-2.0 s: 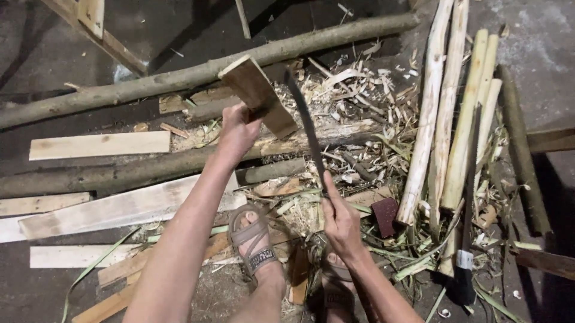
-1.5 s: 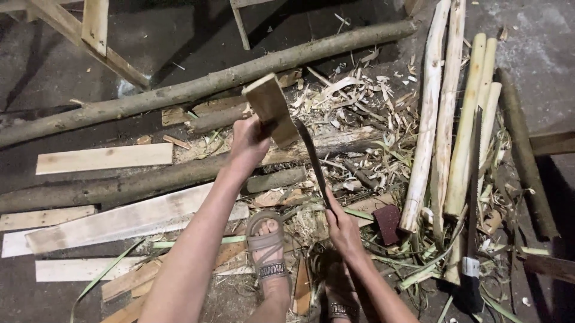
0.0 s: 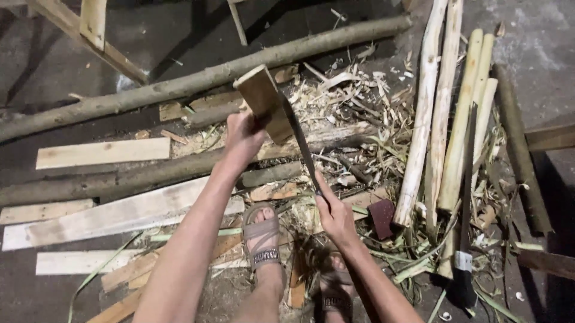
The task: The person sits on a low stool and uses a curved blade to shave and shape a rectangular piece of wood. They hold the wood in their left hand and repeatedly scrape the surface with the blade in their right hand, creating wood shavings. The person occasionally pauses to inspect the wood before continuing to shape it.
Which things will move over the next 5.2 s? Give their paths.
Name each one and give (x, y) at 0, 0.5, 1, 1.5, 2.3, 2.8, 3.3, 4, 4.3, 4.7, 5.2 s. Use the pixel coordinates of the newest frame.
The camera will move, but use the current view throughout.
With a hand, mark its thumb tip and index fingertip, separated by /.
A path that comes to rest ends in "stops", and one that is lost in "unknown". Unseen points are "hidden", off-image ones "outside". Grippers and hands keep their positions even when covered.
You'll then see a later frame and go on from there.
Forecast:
short flat wooden plank with dark stain: (265, 103) (274, 101) (257, 104) (260, 105) (257, 106) (249, 108) (252, 109) (257, 105) (264, 107) (278, 108) (257, 104)
long-handled curved blade: (309, 163) (314, 161) (304, 161) (304, 162) (333, 143) (322, 142) (336, 143) (315, 162) (307, 164) (312, 167) (305, 162)
left hand: (268, 138)/(268, 135) (266, 139)/(264, 130) (266, 133)/(265, 134) (272, 138)/(268, 133) (267, 126)/(264, 136) (262, 125)/(260, 132) (260, 125)/(258, 133) (265, 129)/(264, 132) (263, 132)/(266, 133) (272, 141)/(271, 130) (264, 134)/(267, 132)
right hand: (320, 202)/(318, 177) (323, 202)/(322, 176) (317, 199)/(316, 172) (315, 199)/(315, 172) (328, 195)/(331, 164) (324, 195)/(327, 163) (330, 197)/(332, 163) (319, 197)/(319, 168) (317, 202)/(314, 175) (317, 204)/(317, 179) (317, 200)/(316, 168)

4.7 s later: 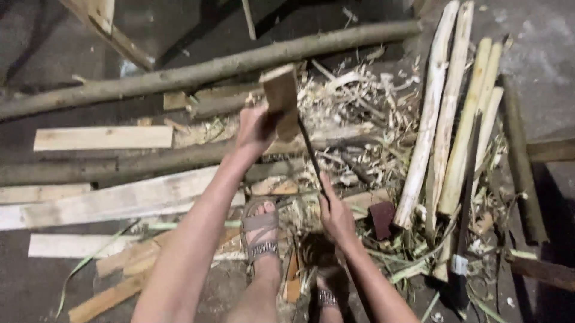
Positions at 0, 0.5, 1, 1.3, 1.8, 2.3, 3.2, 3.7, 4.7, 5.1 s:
short flat wooden plank with dark stain: (283, 100) (263, 95) (262, 97) (273, 101) (266, 95) (273, 98) (280, 98) (275, 94) (281, 100) (275, 88)
long-handled curved blade: (314, 161) (307, 156) (324, 144) (308, 165) (327, 143) (311, 162) (313, 163) (313, 166) (309, 163) (319, 153)
left hand: (275, 133)/(275, 123) (268, 125)/(271, 124) (269, 120)/(270, 124) (267, 126)/(271, 117) (271, 127)/(276, 124) (269, 124)/(275, 122) (277, 118)/(282, 116) (271, 114)/(275, 120) (283, 120)/(281, 119) (284, 118)/(282, 115)
right hand: (317, 199)/(318, 174) (318, 195)/(319, 163) (325, 195)/(329, 167) (316, 198)/(316, 172) (328, 196)/(329, 167) (320, 199)/(320, 174) (322, 198)/(321, 172) (323, 197)/(319, 176) (317, 200)/(317, 178) (326, 194)/(326, 169)

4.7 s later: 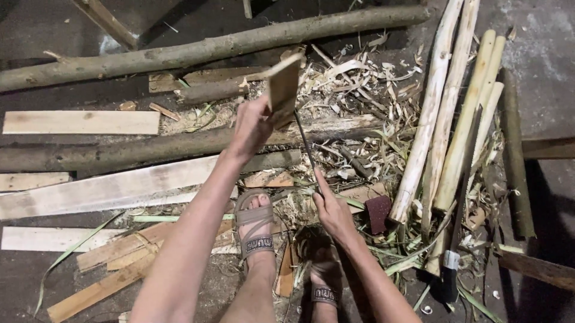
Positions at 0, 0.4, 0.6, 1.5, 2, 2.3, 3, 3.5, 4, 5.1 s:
short flat wooden plank with dark stain: (284, 88) (278, 75) (274, 72) (262, 82) (264, 79) (278, 83) (288, 88) (251, 73) (235, 80) (297, 93)
long-handled curved blade: (310, 156) (323, 147) (335, 134) (313, 156) (330, 138) (309, 155) (311, 162) (310, 146) (313, 149) (352, 166)
left hand: (284, 109)/(283, 109) (286, 108)/(284, 104) (283, 106)/(283, 105) (272, 115)/(271, 110) (274, 109)/(273, 110) (278, 110)/(276, 112) (284, 111)/(285, 110) (264, 103)/(265, 100) (255, 107)/(253, 115) (302, 114)/(305, 115)
right hand: (317, 195)/(317, 172) (328, 190)/(328, 164) (332, 189)/(335, 158) (322, 192)/(317, 168) (330, 185)/(331, 157) (319, 192)/(317, 167) (322, 190)/(321, 172) (320, 188)/(321, 156) (319, 190)/(318, 163) (352, 207)/(355, 185)

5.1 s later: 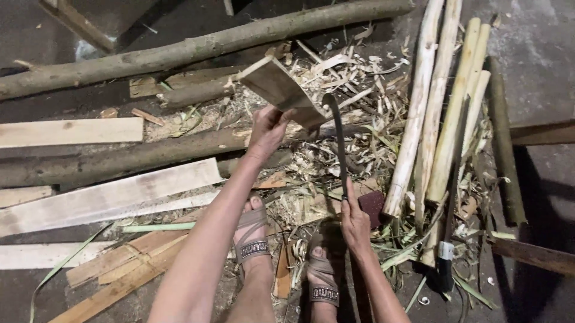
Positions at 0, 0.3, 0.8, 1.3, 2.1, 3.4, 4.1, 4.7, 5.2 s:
short flat wooden plank with dark stain: (282, 92) (291, 78) (289, 70) (293, 75) (284, 81) (275, 96) (277, 92) (283, 95) (280, 83)
long-handled curved blade: (342, 163) (342, 159) (344, 152) (341, 154) (350, 155) (353, 144) (351, 155) (344, 154) (343, 153)
left hand: (288, 113)/(291, 114) (297, 108)/(295, 112) (298, 109)/(296, 111) (305, 111)/(304, 112) (297, 115)/(297, 115) (293, 120)/(293, 123) (294, 116)/(295, 119) (296, 116)/(297, 120) (298, 113)/(299, 112)
right hand: (343, 204)/(346, 182) (346, 201)/(347, 179) (344, 194)/(349, 171) (345, 196)/(346, 174) (351, 200)/(354, 177) (348, 191)/(352, 166) (347, 193)/(354, 167) (345, 195)/(347, 170) (344, 194)/(342, 178)

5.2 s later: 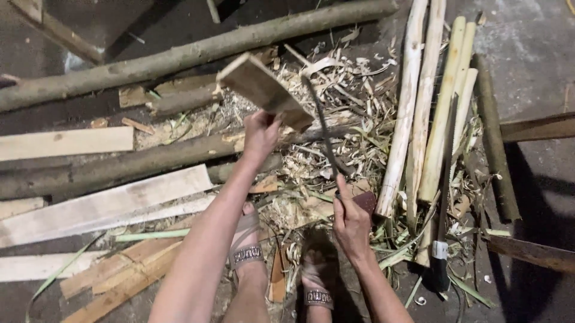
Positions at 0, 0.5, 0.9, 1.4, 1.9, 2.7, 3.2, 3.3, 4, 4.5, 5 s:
short flat wooden plank with dark stain: (267, 92) (271, 95) (273, 95) (260, 100) (274, 96) (281, 95) (266, 94) (270, 94) (216, 150) (243, 189) (246, 193)
long-handled curved blade: (332, 159) (330, 159) (335, 163) (335, 160) (331, 161) (343, 157) (332, 164) (329, 165) (330, 221) stops
left hand: (286, 121)/(287, 120) (286, 123)/(286, 125) (289, 121)/(288, 121) (281, 126)/(280, 124) (291, 123)/(289, 128) (292, 118)/(289, 125) (285, 120)/(286, 121) (282, 118)/(283, 121) (232, 161)/(236, 163) (176, 175)/(179, 155) (112, 165)/(143, 136)
right hand: (333, 200)/(331, 184) (330, 202)/(332, 176) (333, 202)/(335, 176) (334, 200)/(336, 176) (331, 199)/(334, 176) (341, 198)/(345, 173) (333, 198)/(337, 175) (329, 203)/(331, 181) (333, 206)/(335, 173) (352, 227)/(354, 203) (338, 225)/(339, 205)

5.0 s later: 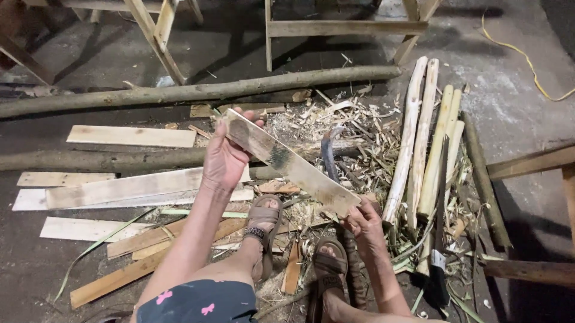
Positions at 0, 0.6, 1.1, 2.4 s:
short flat wooden plank with dark stain: (289, 163) (263, 139) (303, 114) (319, 113)
long-handled curved blade: (332, 174) (339, 200) (338, 198) (340, 171)
left hand: (220, 119)/(237, 109) (217, 107)/(223, 102) (278, 82)/(281, 81) (307, 94)/(310, 89)
right hand: (352, 206)/(353, 194) (340, 232)/(350, 219) (336, 225)/(349, 212) (346, 204)/(350, 186)

